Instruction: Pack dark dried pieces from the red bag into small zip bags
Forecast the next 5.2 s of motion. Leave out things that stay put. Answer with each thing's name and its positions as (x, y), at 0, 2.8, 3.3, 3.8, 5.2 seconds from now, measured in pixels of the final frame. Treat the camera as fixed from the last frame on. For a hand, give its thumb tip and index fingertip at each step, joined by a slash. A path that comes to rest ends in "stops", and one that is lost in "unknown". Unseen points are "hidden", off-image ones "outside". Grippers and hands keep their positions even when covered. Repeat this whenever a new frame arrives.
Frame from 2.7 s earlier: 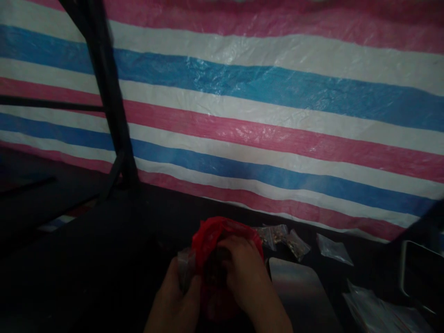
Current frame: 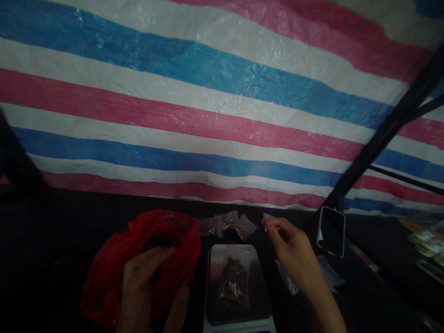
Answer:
small clear zip bag: (234, 280) (156, 267) (232, 273) (235, 273) (216, 290)
right hand: (265, 221)/(258, 223) (157, 247)/(172, 241) (243, 247)/(243, 255) (247, 248)/(241, 244) (226, 259)/(228, 272)

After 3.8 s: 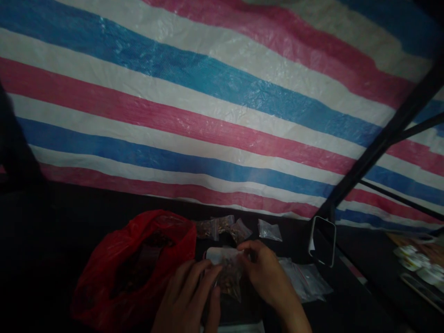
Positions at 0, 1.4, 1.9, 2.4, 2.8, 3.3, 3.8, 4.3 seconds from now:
small clear zip bag: (229, 276) (211, 291) (84, 301) (87, 302) (90, 302) (123, 285) (101, 286) (171, 253)
small clear scoop cup: (149, 255) (149, 255) (144, 264) (138, 273) (139, 257) (120, 270) (136, 250) hidden
left hand: (212, 288)/(223, 270) (208, 287)/(198, 255) (100, 284)/(105, 276) unknown
right hand: (242, 252)/(236, 248) (223, 261)/(223, 274) (152, 256)/(142, 247) (159, 279)/(122, 272) (155, 261)/(138, 248) (137, 283)/(89, 264) (146, 255)/(140, 231) (178, 245)/(180, 265)

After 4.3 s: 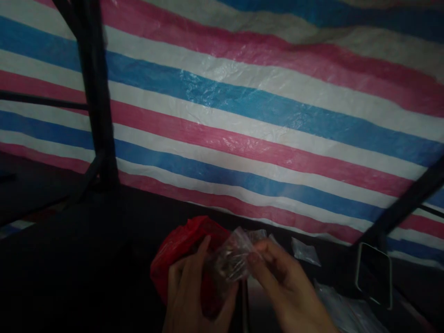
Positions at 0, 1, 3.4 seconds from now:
small clear zip bag: (231, 259) (281, 298) (148, 282)
left hand: (218, 277)/(207, 240) (233, 283)/(234, 263) (157, 265)/(157, 256)
right hand: (244, 253)/(243, 272) (314, 255)/(305, 256) (200, 274)/(184, 256)

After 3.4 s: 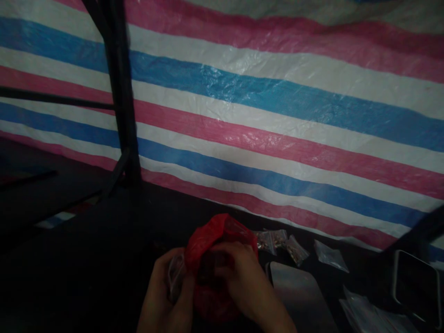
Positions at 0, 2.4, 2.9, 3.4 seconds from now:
small clear zip bag: (176, 276) (305, 301) (305, 301) (293, 302)
small clear scoop cup: (216, 263) (231, 251) stops
right hand: (225, 271)/(209, 252) (334, 250)/(321, 247) (327, 252)/(314, 250) (291, 274)/(289, 278)

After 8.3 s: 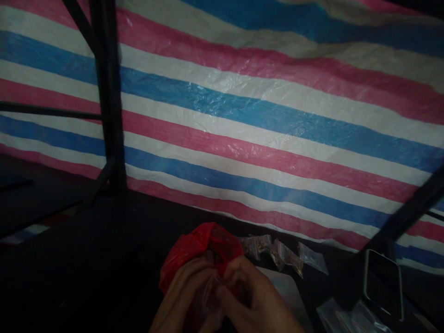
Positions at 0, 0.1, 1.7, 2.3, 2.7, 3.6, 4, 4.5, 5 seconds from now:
small clear zip bag: (207, 301) (204, 306) (177, 287) (200, 276) (213, 278) (176, 280) (168, 276) (201, 272) (188, 268)
small clear scoop cup: (207, 256) (207, 256) (206, 276) (215, 263) (222, 266) (207, 262) (203, 273) (212, 258) (223, 251)
right hand: (216, 288)/(220, 288) (213, 288)/(215, 281) (215, 289)/(198, 273) (228, 277)/(212, 255) (230, 266)/(203, 261) (222, 272)/(204, 257) (211, 284)/(194, 269) (223, 271)/(207, 255) (232, 261)/(210, 247)

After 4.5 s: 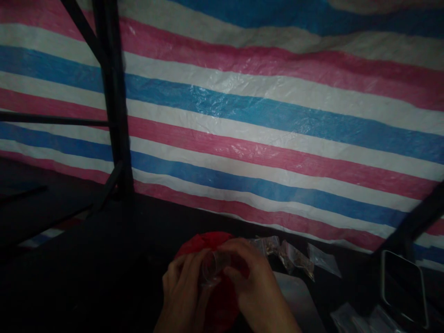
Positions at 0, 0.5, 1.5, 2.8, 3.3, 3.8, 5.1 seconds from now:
small clear zip bag: (209, 274) (196, 270) (179, 267) (206, 270) (194, 285) (179, 304) (243, 283)
small clear scoop cup: (220, 261) (231, 254) hidden (215, 255) (226, 274) (224, 331) hidden
red plastic bag: (216, 276) (216, 276) (216, 276) (216, 276) (207, 279) (223, 281) (219, 276)
left hand: (204, 273)/(208, 254) (199, 265)/(193, 251) (197, 248)/(197, 255) (211, 268)/(205, 249) unknown
right hand: (232, 273)/(214, 258) (240, 263)/(218, 249) (234, 289)/(212, 274) (229, 258)/(204, 252) (242, 283)/(216, 270) outside/(218, 316) (260, 281)/(252, 272)

